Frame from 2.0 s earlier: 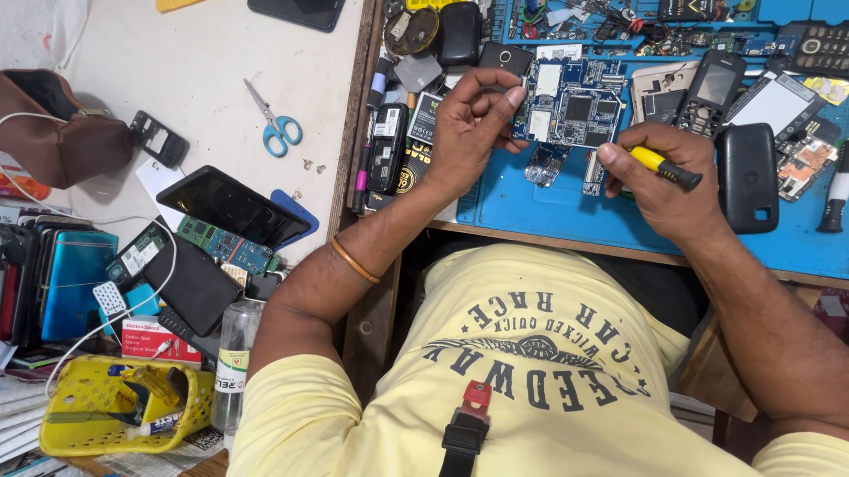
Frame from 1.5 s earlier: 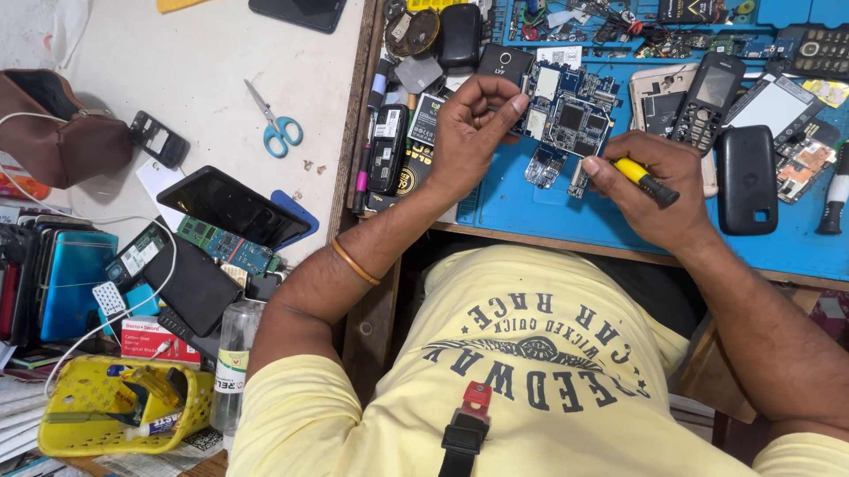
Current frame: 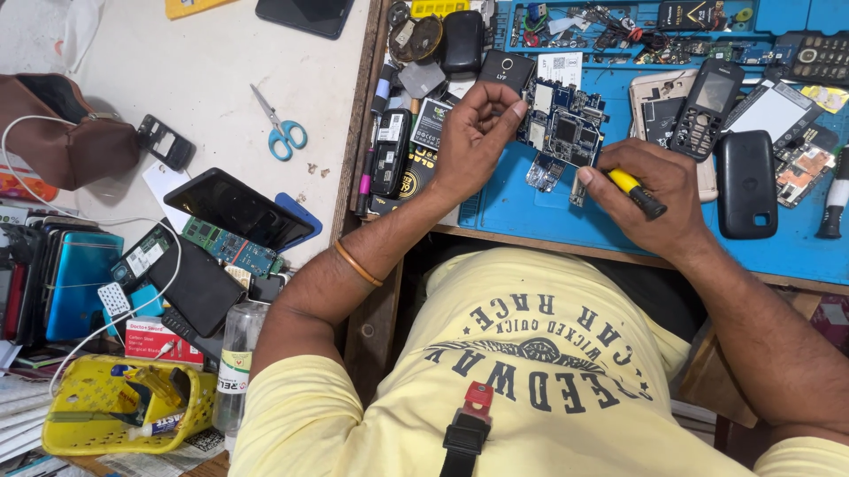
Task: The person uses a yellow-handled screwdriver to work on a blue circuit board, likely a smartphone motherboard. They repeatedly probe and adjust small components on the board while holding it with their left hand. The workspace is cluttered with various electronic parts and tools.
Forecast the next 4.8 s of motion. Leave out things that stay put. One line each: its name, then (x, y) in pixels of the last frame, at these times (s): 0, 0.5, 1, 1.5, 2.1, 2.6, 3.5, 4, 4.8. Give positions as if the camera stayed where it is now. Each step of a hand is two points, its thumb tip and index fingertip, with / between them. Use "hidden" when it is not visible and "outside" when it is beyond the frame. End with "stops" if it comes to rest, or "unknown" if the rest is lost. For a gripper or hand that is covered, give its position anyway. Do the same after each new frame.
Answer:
blue circuit board: (562, 126) (578, 117) (575, 119) (571, 121) (548, 100) (541, 98) (538, 100) (546, 101) (575, 123)
yellow-handled screwdriver: (621, 180) (653, 157) (646, 158) (648, 157) (672, 155) (626, 222) (493, 413) (605, 238) (648, 192)
left hand: (519, 110)/(518, 105) (519, 104)/(530, 77) (519, 107)/(525, 92) (539, 124)/(550, 124) (527, 113)/(534, 120) (522, 112)/(528, 121) (521, 122)/(525, 124) (527, 121)/(531, 126) (550, 153)/(555, 158)
right hand: (587, 174)/(598, 175) (614, 152)/(613, 160) (608, 158)/(611, 162) (612, 154)/(607, 161) (634, 147)/(630, 149) outside (573, 458)/(534, 445) (581, 210)/(585, 194) (621, 169)/(622, 150)

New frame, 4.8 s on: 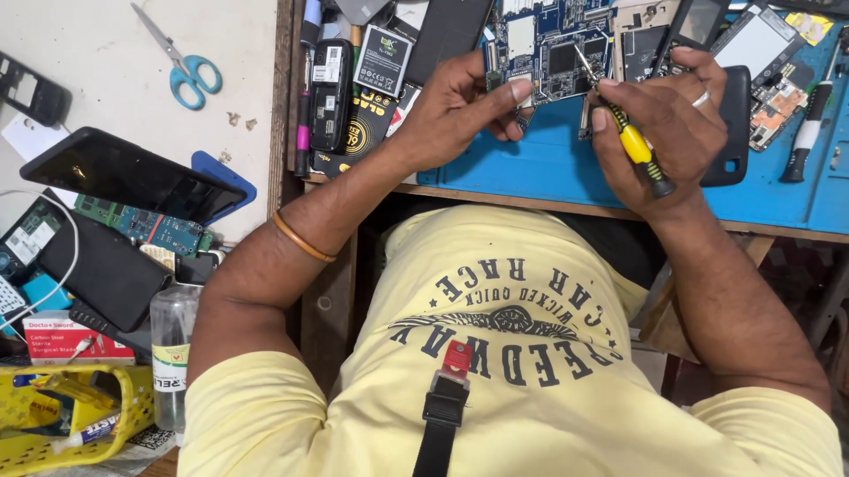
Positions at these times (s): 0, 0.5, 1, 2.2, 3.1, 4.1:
yellow-handled screwdriver: (630, 136) (624, 140) (606, 148) (584, 153) (666, 108) (623, 134)
left hand: (521, 91)/(525, 97) (511, 73)/(532, 72) (505, 64)/(523, 72) (523, 94)/(537, 96) (534, 95)/(543, 93) (514, 74)/(534, 73)
right hand: (600, 110)/(604, 87) (597, 111)/(597, 91) (581, 122)/(578, 102) (562, 115)/(562, 104) (621, 90)/(618, 74) (591, 115)/(591, 97)

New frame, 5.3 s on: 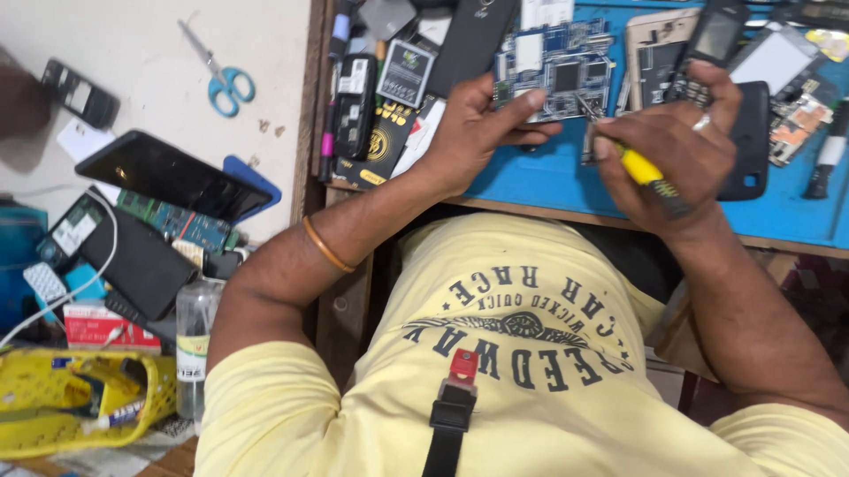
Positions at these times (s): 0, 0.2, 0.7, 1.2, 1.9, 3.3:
blue circuit board: (554, 73) (564, 88) (553, 97) (546, 98) (539, 102) (540, 86)
yellow-handled screwdriver: (631, 159) (628, 163) (613, 160) (593, 164) (586, 164) (636, 151)
left hand: (535, 99)/(547, 92) (548, 118)/(558, 88) (546, 142)/(518, 45) (543, 151)/(530, 53) (541, 147)/(524, 55) (523, 117)/(518, 56)
right hand: (598, 139)/(596, 132) (600, 143)/(596, 130) (588, 147)/(585, 134) (570, 141)/(567, 129) (563, 151)/(560, 141) (603, 132)/(603, 127)

